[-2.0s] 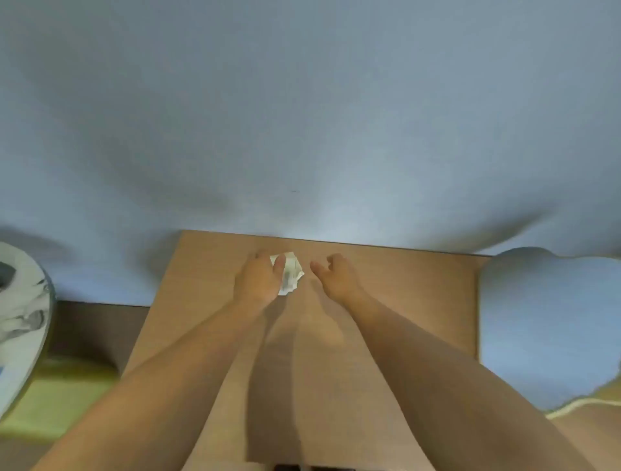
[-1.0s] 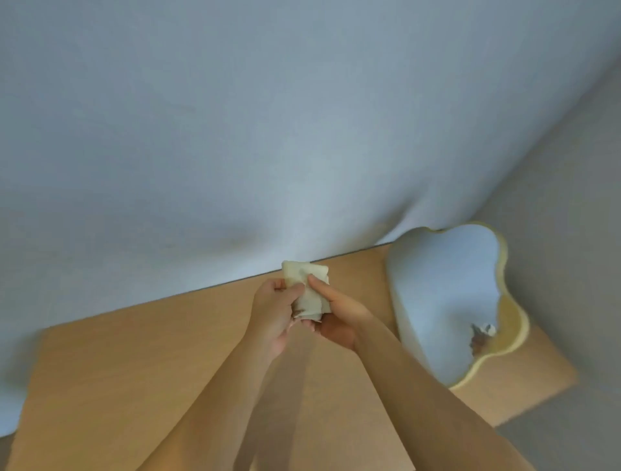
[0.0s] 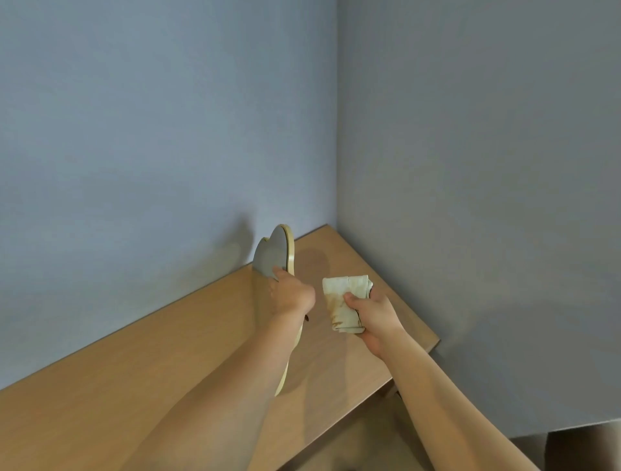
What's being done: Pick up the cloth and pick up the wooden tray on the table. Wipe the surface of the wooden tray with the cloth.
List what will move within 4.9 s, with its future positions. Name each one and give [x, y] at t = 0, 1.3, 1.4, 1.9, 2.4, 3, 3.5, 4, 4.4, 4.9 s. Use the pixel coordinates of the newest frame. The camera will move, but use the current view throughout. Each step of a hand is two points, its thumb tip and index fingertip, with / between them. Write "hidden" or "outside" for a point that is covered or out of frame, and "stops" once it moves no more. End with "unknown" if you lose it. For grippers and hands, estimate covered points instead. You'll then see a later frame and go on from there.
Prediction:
folded cream cloth: [346, 302] [199, 369] [219, 369] [284, 360] [270, 364] [200, 351] [289, 334] [245, 341] [249, 316] [185, 318]
cloud-shaped wooden mirror (tray): [278, 306] [229, 336] [227, 335] [225, 339] [225, 338] [229, 335] [232, 339] [228, 339] [233, 339] [235, 345]
left hand: [299, 291]/[274, 267] [165, 345]/[194, 337] [164, 346]/[188, 335] [162, 350]/[186, 339] [164, 349]/[185, 339] [165, 348]/[191, 338] [166, 348]/[187, 336] [170, 343]/[191, 332] [169, 346]/[187, 333] [166, 349]/[189, 339]
right hand: [345, 298]/[346, 289] [187, 371]/[204, 359] [210, 369]/[225, 360] [275, 360]/[287, 356] [268, 358]/[278, 361] [192, 347]/[212, 344] [285, 327]/[295, 330] [240, 334]/[253, 340] [242, 308]/[256, 310] [178, 312]/[200, 314]

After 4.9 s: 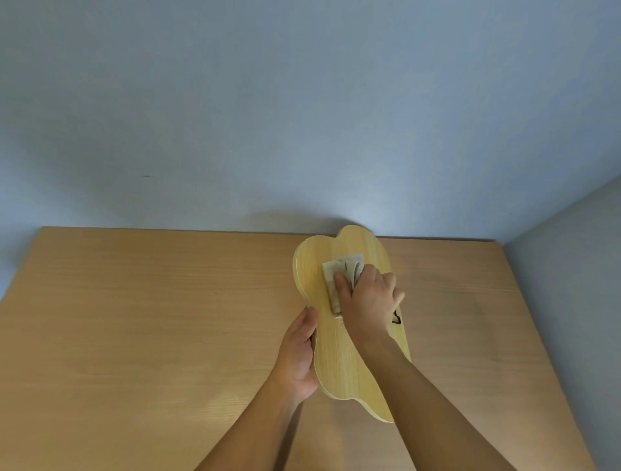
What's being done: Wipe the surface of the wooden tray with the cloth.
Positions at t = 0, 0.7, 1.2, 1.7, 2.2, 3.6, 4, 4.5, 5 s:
folded cream cloth: [343, 281] [344, 263] [315, 254] [400, 282] [351, 247] [355, 300] [411, 316] [376, 309] [372, 295]
cloud-shaped wooden mirror (tray): [351, 320] [347, 324] [345, 325] [347, 326] [342, 330] [338, 325] [340, 323] [343, 322] [347, 324]
left hand: [317, 307]/[336, 305] [312, 310]/[327, 307] [310, 312]/[328, 308] [307, 311]/[324, 308] [303, 312]/[320, 306] [300, 310]/[316, 308] [300, 311]/[317, 308] [305, 309]/[322, 306] [305, 309]/[321, 307]
right hand: [340, 271]/[358, 284] [346, 249]/[359, 262] [313, 243]/[322, 251] [403, 271]/[412, 285] [355, 235]/[362, 248] [358, 288]/[363, 299] [416, 303]/[423, 318] [378, 296]/[383, 308] [372, 282]/[378, 292]

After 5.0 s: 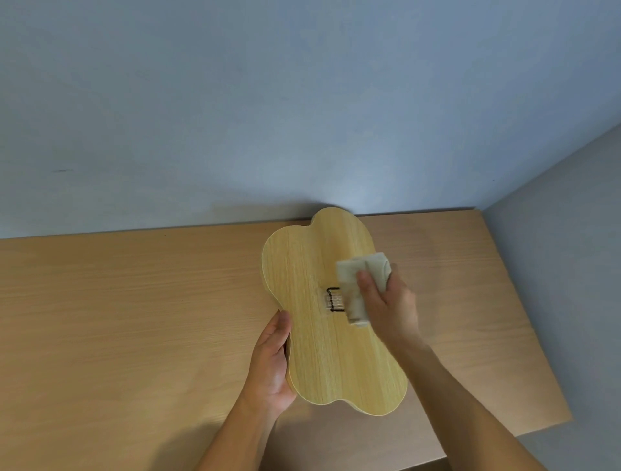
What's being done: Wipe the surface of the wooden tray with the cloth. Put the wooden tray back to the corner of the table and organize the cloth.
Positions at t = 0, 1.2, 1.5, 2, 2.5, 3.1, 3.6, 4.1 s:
folded cream cloth: [362, 286] [424, 324] [452, 323] [508, 328] [574, 335] [321, 291] [144, 269] [110, 266]
cloud-shaped wooden mirror (tray): [333, 310] [353, 293] [365, 291] [390, 284] [397, 278] [430, 263] stops
left hand: [290, 311]/[307, 304] [386, 335]/[403, 287] [436, 318]/[450, 276] [515, 332]/[477, 272] [542, 312]/[479, 278] [292, 298]/[303, 284] [115, 273]/[129, 267] [80, 264]/[92, 264]
right hand: [361, 272]/[368, 281] [389, 316]/[378, 273] [417, 305]/[415, 287] unknown

